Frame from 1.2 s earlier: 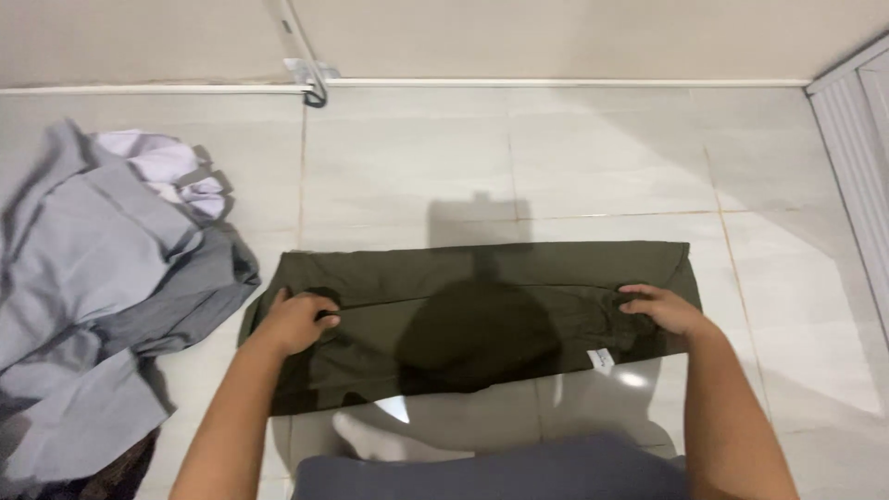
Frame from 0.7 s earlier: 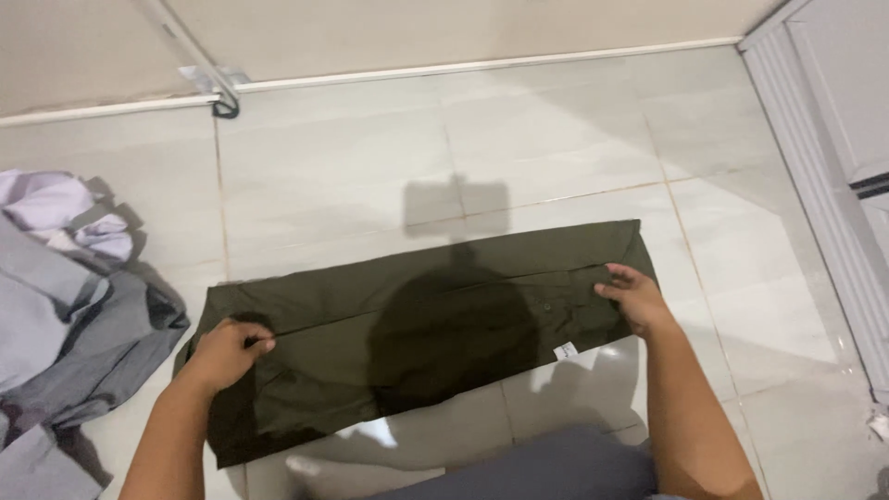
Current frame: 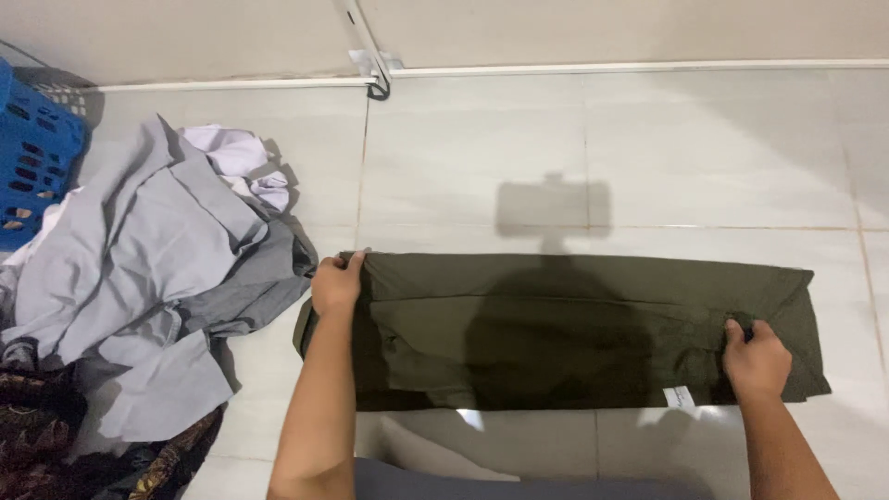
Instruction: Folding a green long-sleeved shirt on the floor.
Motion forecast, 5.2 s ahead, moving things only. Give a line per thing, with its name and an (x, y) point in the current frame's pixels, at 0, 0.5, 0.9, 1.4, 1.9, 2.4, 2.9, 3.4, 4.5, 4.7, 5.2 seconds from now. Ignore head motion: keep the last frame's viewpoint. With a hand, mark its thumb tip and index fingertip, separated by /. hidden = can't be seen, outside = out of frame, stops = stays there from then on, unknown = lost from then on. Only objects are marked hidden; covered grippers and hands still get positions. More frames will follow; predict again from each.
olive green long-sleeved shirt: (563, 331) (546, 330) (543, 326) (553, 324) (553, 325) (537, 319) (536, 322) (551, 324) (592, 314) stops
left hand: (362, 250)/(340, 260) (348, 259)/(333, 253) (379, 291)/(379, 287) (412, 277)/(404, 266) (507, 343)/(500, 302) (489, 297)/(484, 264) (606, 394)/(618, 344) (722, 355)/(756, 330) (729, 363)/(752, 338) (740, 387)/(750, 350) (704, 376)/(700, 332)
right hand: (729, 324)/(749, 333) (742, 322)/(765, 327) (778, 328)/(767, 316) (755, 307)/(785, 288) (575, 316)/(594, 280) (554, 312)/(571, 276) (791, 284)/(810, 299) (789, 268)/(784, 278) (768, 273)/(766, 270) (782, 260)/(810, 252) (811, 254)/(851, 239)

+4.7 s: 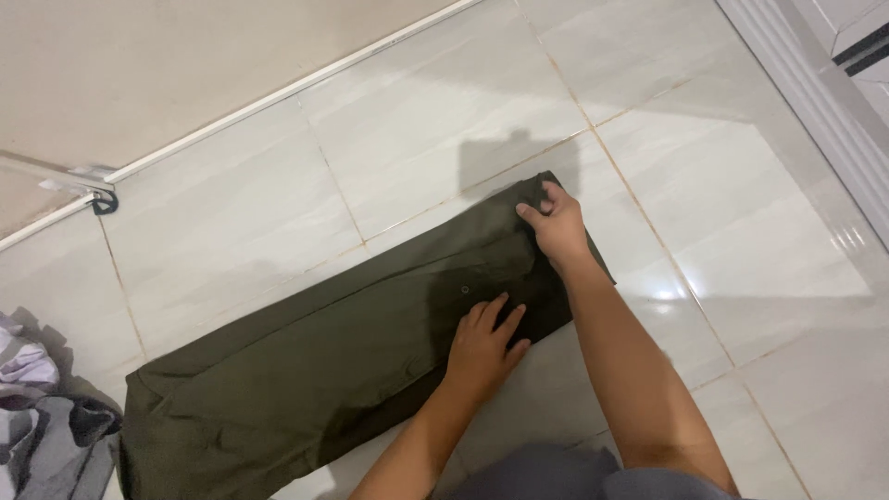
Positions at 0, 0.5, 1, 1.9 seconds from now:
left hand: (524, 342)/(519, 305) (499, 343)/(485, 302) (369, 372)/(344, 330) (204, 480)/(205, 479)
right hand: (520, 206)/(544, 186) (528, 196)/(553, 168) (463, 287)/(469, 246) (351, 399)/(353, 351)

